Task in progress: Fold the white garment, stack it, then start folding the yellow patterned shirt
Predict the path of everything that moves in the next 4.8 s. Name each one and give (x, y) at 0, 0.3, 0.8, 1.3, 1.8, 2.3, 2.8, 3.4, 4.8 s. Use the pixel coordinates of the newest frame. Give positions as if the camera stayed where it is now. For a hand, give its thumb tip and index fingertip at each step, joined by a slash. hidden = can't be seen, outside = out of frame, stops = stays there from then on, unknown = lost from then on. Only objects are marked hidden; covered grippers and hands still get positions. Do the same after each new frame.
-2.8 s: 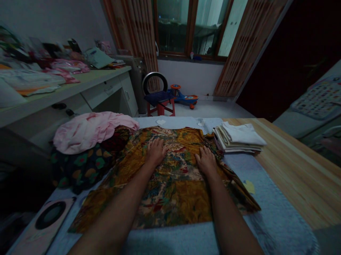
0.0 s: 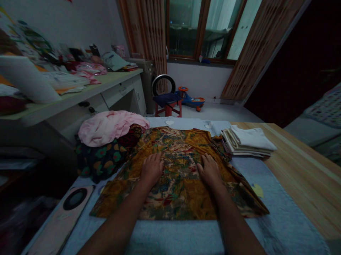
left hand: (162, 161)/(162, 153) (165, 164)/(165, 156) (162, 159)/(160, 152) (163, 152)/(164, 148) (166, 147)/(165, 146) (171, 153)/(165, 142) (165, 147)/(164, 142) (163, 149)/(163, 143) (173, 146)/(174, 142)
right hand: (199, 164)/(202, 156) (189, 161)/(188, 154) (192, 159)/(194, 152) (192, 159)/(194, 151) (192, 159)/(194, 152) (193, 159)/(194, 152) (194, 156)/(195, 152) (190, 146)/(193, 142) (194, 140)/(194, 137)

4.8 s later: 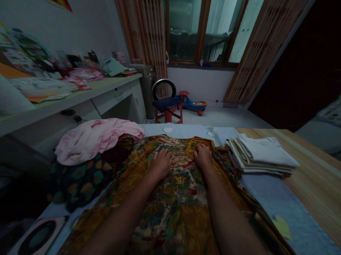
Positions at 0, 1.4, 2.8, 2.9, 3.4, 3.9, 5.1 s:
left hand: (170, 160)/(172, 154) (167, 149)/(164, 142) (167, 148)/(169, 142) (167, 148)/(169, 142) (169, 146)/(167, 140) (165, 142)/(166, 136) (167, 142)/(166, 137)
right hand: (195, 151)/(195, 148) (191, 152)/(192, 145) (186, 148)/(184, 144) (185, 148)/(186, 142) (188, 145)/(192, 140) (188, 146)/(192, 140) (192, 145)/(194, 140)

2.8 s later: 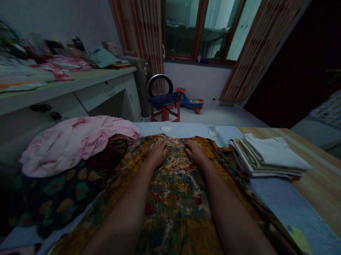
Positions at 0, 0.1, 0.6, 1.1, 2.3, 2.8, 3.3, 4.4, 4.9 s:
left hand: (166, 150)/(168, 143) (165, 150)/(168, 143) (169, 146)/(165, 140) (164, 142)/(164, 136) (165, 142)/(164, 136) (169, 143)/(163, 136) (169, 143)/(163, 136) (168, 143)/(167, 141) (179, 147)/(170, 140)
right hand: (186, 149)/(184, 144) (186, 148)/(186, 142) (188, 146)/(192, 140) (189, 146)/(192, 140) (193, 145)/(195, 140) (193, 145)/(195, 140) (189, 147)/(191, 142) (193, 146)/(194, 145) (195, 145)/(198, 142)

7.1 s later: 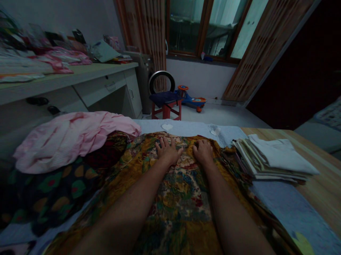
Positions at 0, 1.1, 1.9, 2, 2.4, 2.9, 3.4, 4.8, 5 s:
right hand: (195, 146)/(196, 143) (196, 145)/(200, 140) (193, 146)/(195, 143) (195, 146)/(197, 142) (196, 145)/(197, 141) (196, 146)/(199, 143) (188, 148)/(196, 142) (201, 156)/(203, 152) (202, 158)/(202, 154)

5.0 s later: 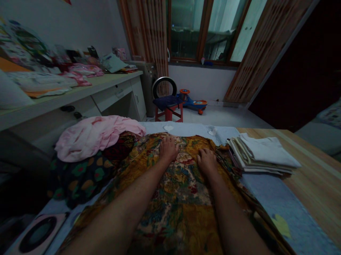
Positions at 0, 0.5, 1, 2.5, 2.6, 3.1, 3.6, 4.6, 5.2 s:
left hand: (177, 144)/(174, 141) (175, 145)/(175, 145) (174, 155)/(171, 151) (159, 159)/(161, 152) (161, 160)/(162, 152) (162, 159)/(157, 149) (161, 158)/(156, 150) (155, 156)/(158, 152) (155, 163)/(155, 155)
right hand: (199, 155)/(199, 151) (197, 156)/(202, 149) (197, 154)/(199, 149) (198, 155)/(200, 152) (199, 155)/(201, 151) (196, 155)/(203, 148) (200, 154)/(202, 150) (204, 166)/(205, 159) (198, 169)/(201, 160)

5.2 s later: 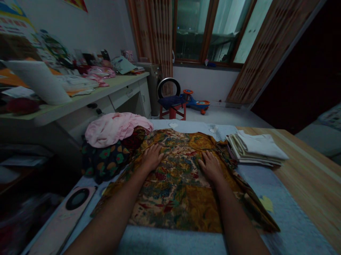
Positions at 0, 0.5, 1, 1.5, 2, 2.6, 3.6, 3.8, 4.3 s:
left hand: (162, 154)/(162, 147) (166, 156)/(168, 150) (166, 150)/(167, 148) (167, 152)/(166, 146) (174, 174)/(173, 162) (170, 172)/(173, 170) (189, 196)/(192, 178) stops
right hand: (200, 160)/(202, 153) (201, 159)/(199, 154) (207, 159)/(202, 157) (206, 160)/(208, 153) (203, 160)/(208, 153) (204, 176)/(205, 167) (202, 166)/(207, 158) (200, 162)/(203, 154) (202, 158)/(206, 152)

